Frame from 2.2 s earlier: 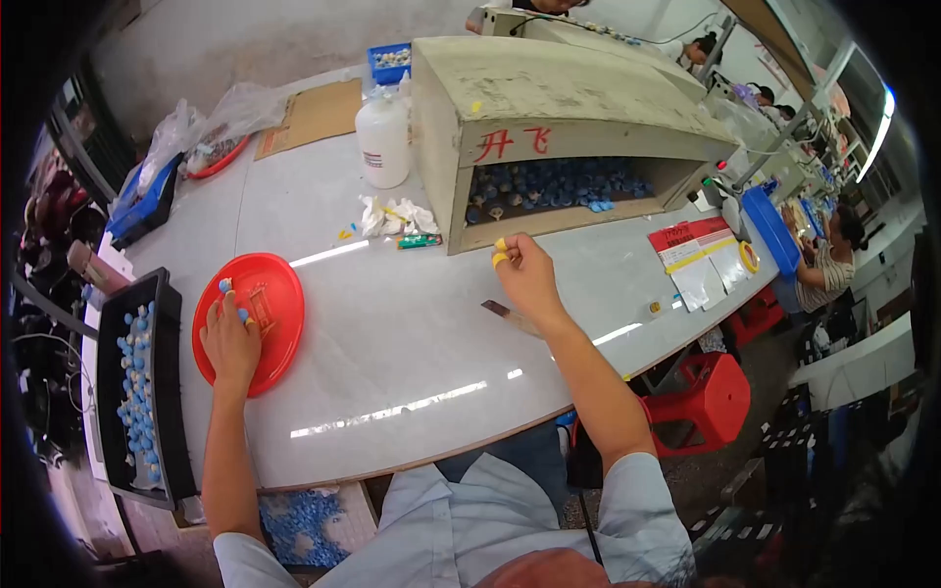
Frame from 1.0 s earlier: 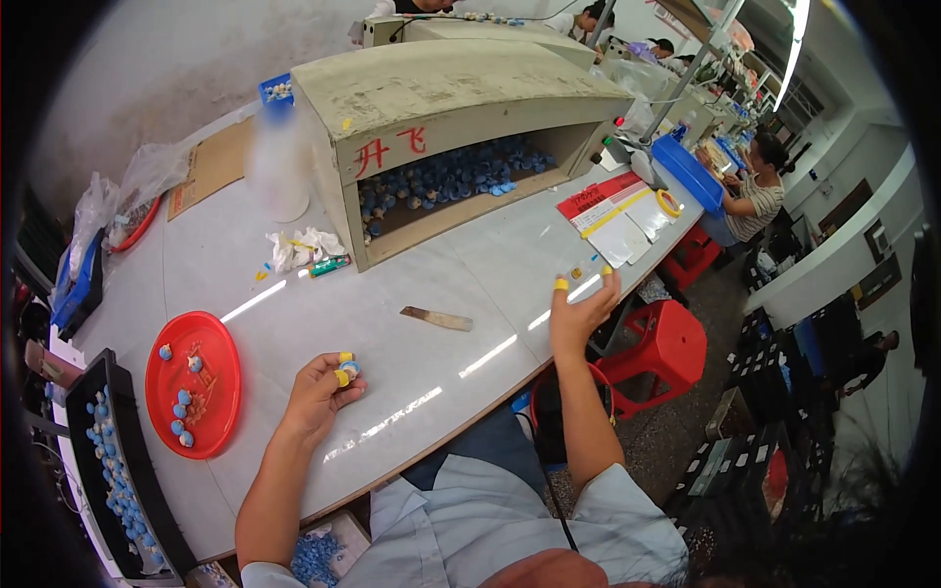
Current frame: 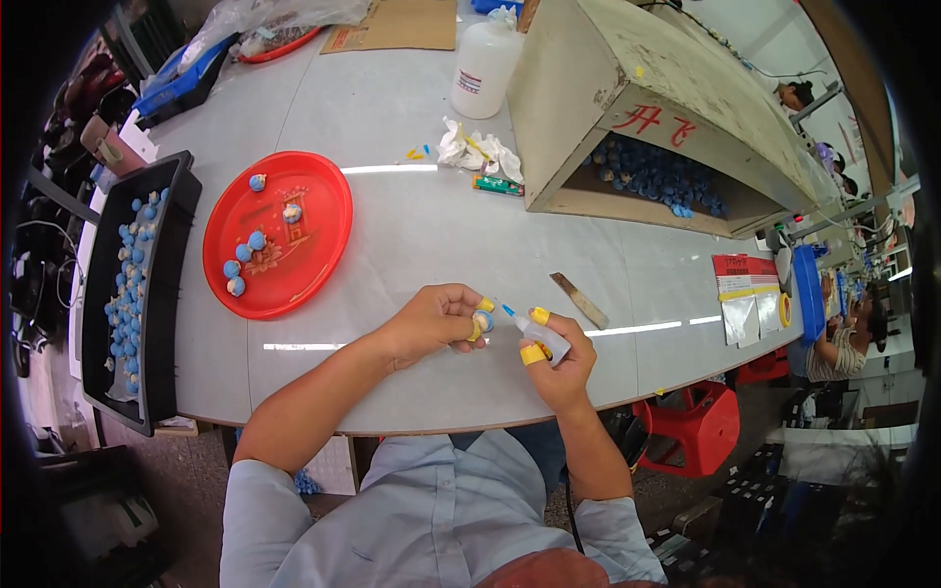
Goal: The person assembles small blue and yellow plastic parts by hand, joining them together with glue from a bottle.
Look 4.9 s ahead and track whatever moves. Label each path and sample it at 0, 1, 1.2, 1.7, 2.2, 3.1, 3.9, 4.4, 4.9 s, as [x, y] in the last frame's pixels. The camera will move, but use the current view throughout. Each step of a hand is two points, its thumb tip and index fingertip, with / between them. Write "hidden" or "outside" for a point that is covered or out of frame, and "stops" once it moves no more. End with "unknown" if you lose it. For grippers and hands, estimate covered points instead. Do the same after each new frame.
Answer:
small glue bottle with blue nozzle: [541, 337] [523, 359] [522, 362] [519, 364] [517, 363] [657, 317] [712, 327] stops
small blue toy head: [481, 322] [483, 329] [482, 327] [480, 326] [478, 325] [469, 313] [467, 305] [476, 300] [479, 284]
left hand: [479, 325]/[488, 311] [480, 334]/[488, 320] [480, 330]/[489, 320] [478, 328]/[486, 318] [477, 328]/[485, 318] [466, 315]/[472, 302] [466, 309]/[470, 291] [477, 306]/[475, 288] [482, 285]/[476, 277]
right hand: [523, 338]/[537, 318] [513, 356]/[527, 343] [511, 358]/[524, 345] [508, 361]/[523, 348] [505, 358]/[520, 345] [650, 314]/[663, 305] [649, 222]/[655, 210] [618, 203]/[626, 191] [493, 289]/[491, 269]

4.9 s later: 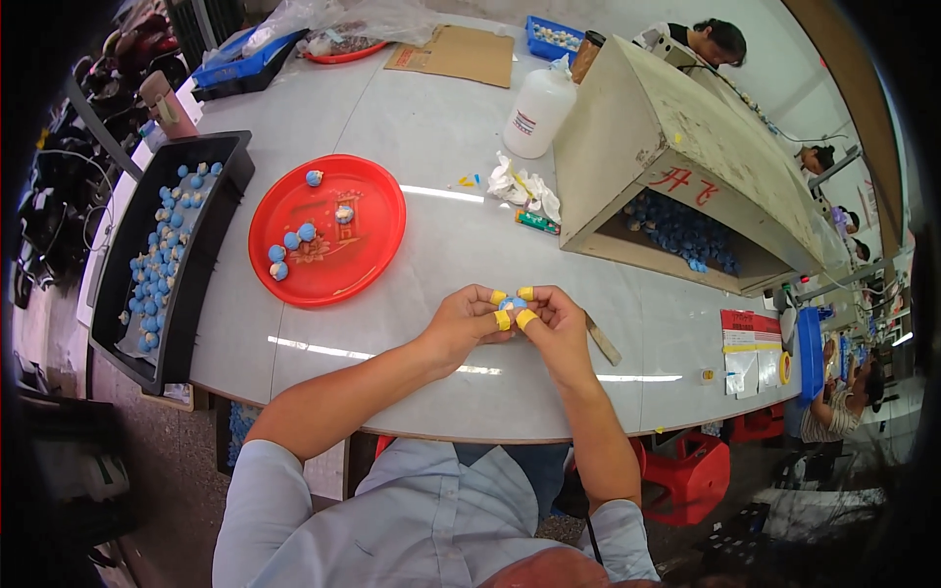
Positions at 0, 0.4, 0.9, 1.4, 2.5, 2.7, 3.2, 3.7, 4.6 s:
small blue toy head: [509, 307] [517, 310] [522, 319] [526, 324] [529, 327] [529, 326] [529, 328] [527, 325] [511, 328]
blue plastic hair piece: [518, 303] [522, 306] [526, 315] [528, 321] [531, 324] [531, 323] [531, 326] [529, 322] [513, 324]
left hand: [512, 308]/[506, 301] [508, 305]/[510, 302] [512, 314]/[521, 310] [517, 318]/[522, 315] [522, 322]/[525, 316] [521, 321]/[525, 316] [522, 327]/[524, 319] [519, 320]/[523, 317] [509, 310]/[503, 324]
right hand: [522, 314]/[522, 295] [529, 315]/[527, 296] [531, 325]/[534, 305] [535, 329]/[537, 310] [540, 333]/[542, 313] [539, 334]/[542, 315] [539, 335]/[540, 320] [539, 330]/[539, 313] [520, 313]/[514, 330]

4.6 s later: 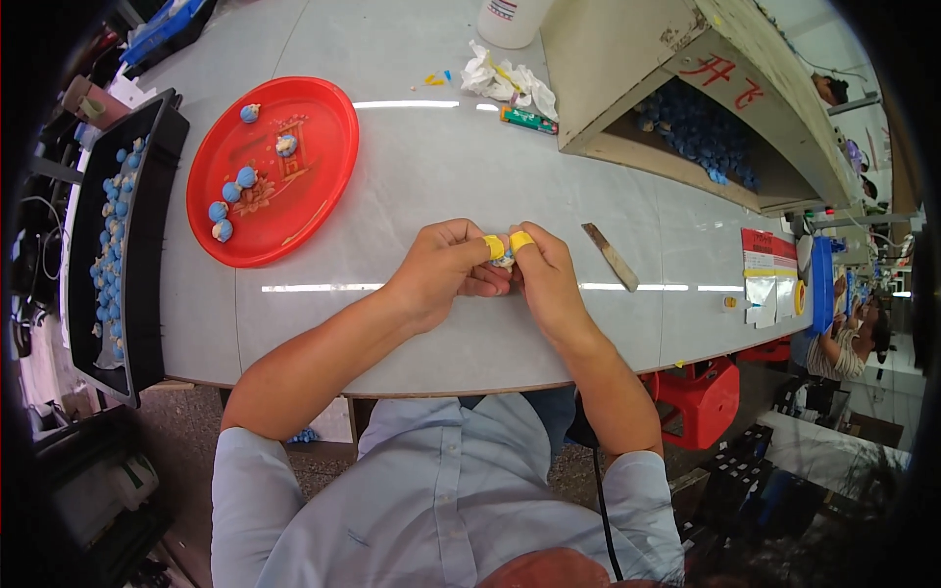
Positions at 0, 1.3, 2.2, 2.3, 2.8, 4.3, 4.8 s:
small blue toy head: [506, 256] [503, 240] [497, 240] [498, 238] [496, 244] stops
left hand: [501, 234]/[495, 252] [496, 236]/[495, 227] [490, 243]/[489, 232] [491, 241]/[489, 229] [488, 247]/[489, 235] [488, 251]/[489, 240] [481, 256]/[486, 241]
right hand: [515, 236]/[510, 257] [518, 245]/[513, 230] [512, 244]/[508, 230] [512, 244]/[508, 228] [510, 248]/[511, 239] stops

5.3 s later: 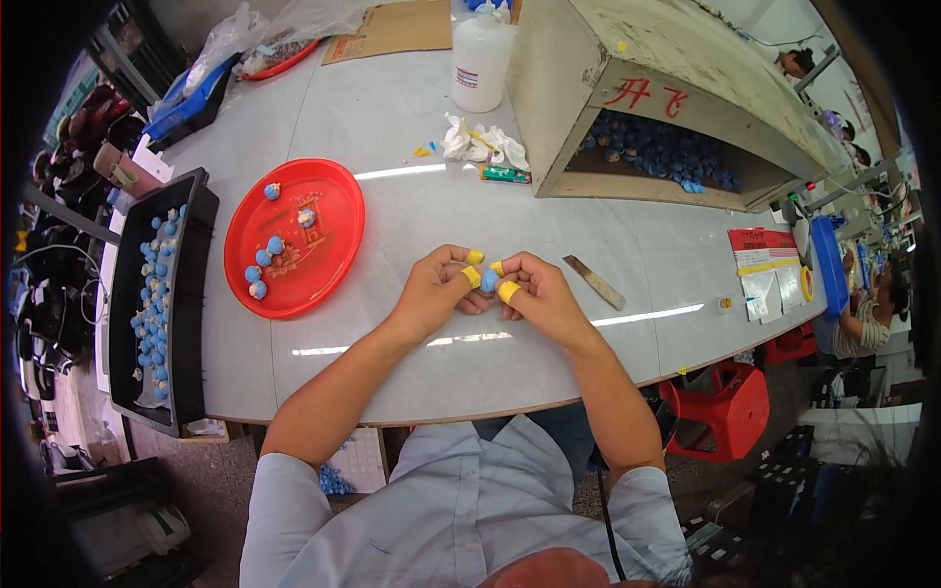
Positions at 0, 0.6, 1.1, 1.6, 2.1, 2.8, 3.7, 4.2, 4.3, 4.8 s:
small blue toy head: [488, 281] [489, 282] [492, 281] [493, 282] [493, 277] [487, 274] [325, 239] [248, 224] stops
small blue toy head: hidden hidden hidden hidden hidden hidden hidden [520, 270] [519, 284] [479, 282]
left hand: [476, 271]/[479, 260] [477, 267]/[482, 258] [484, 285]/[486, 274] [486, 285]/[488, 277] [486, 281]/[490, 272] [481, 277]/[484, 268] [317, 245]/[299, 207] [513, 275]/[506, 257] [521, 286]/[516, 269] [485, 282]/[487, 266]
right hand: [501, 283]/[495, 274] [504, 282]/[499, 282] [506, 285]/[500, 281] [506, 285]/[502, 282] [507, 283]/[501, 280] [497, 280]/[495, 274] [605, 173]/[615, 156] [524, 282]/[534, 266] [520, 295]/[530, 279] [720, 307]/[745, 317]

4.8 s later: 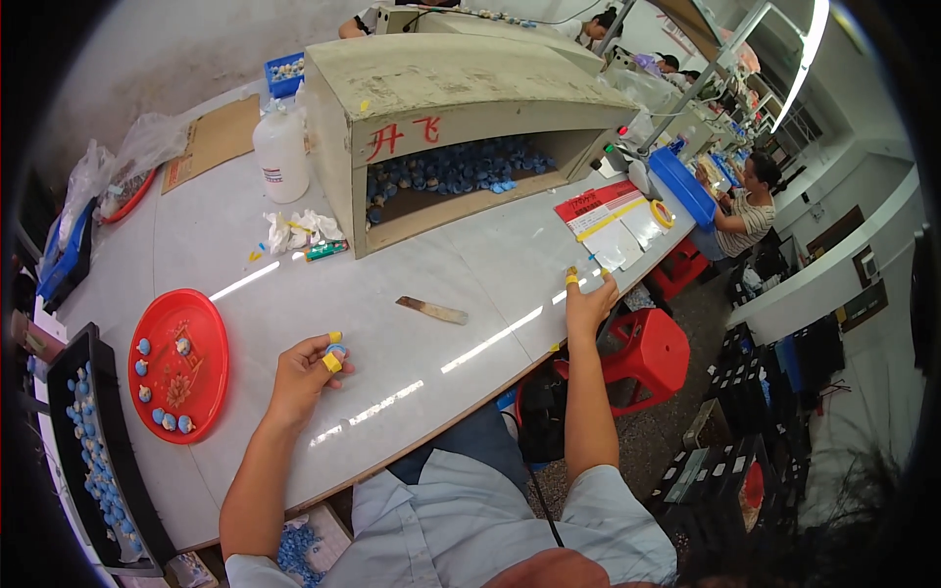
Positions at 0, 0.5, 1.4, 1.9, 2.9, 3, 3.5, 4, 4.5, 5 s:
small glue bottle with blue nozzle: [582, 269] [420, 326] [397, 379] [393, 386] [392, 388] [392, 389] [429, 352] [574, 275] stops
small blue toy head: [337, 353] [357, 364] [362, 379] [355, 372] [354, 374] [353, 374] [349, 367] [342, 362] stops
left hand: [340, 351]/[339, 336] [358, 368]/[357, 351] [366, 381]/[365, 369] [357, 372]/[357, 364] [356, 373]/[355, 364] [356, 373]/[355, 365] [349, 367]/[348, 357] [342, 368]/[341, 352] [336, 360]/[333, 346] [344, 360]/[341, 348]
right hand: [574, 276]/[604, 272] [422, 330]/[427, 309] [395, 383]/[398, 367] [389, 387]/[391, 372] [386, 390]/[389, 375] [388, 389]/[390, 375] [419, 361]/[427, 337] [563, 272]/[573, 267] [467, 241]/[465, 228] [397, 225]/[393, 211]

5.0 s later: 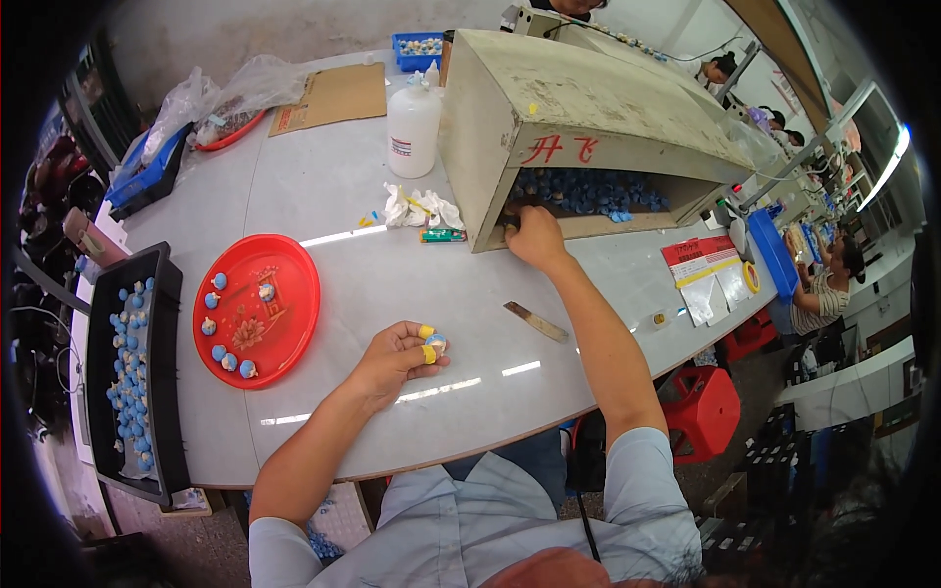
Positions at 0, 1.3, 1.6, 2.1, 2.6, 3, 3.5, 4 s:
small blue toy head: [437, 345] [440, 336] [440, 335] [445, 328] [446, 330] [451, 333] stops
left hand: [437, 348]/[436, 335] [440, 336]/[440, 327] [441, 334]/[439, 325] [430, 331]/[442, 324] [432, 329]/[443, 322] [440, 332]/[450, 327] [445, 334]/[448, 325] [440, 327]/[452, 342]
right hand: [515, 230]/[513, 215] [455, 339]/[449, 319] [452, 338]/[451, 320] [456, 327]/[459, 311] [458, 333]/[459, 317] [462, 334]/[461, 320] [465, 335]/[464, 322] [449, 338]/[461, 335]

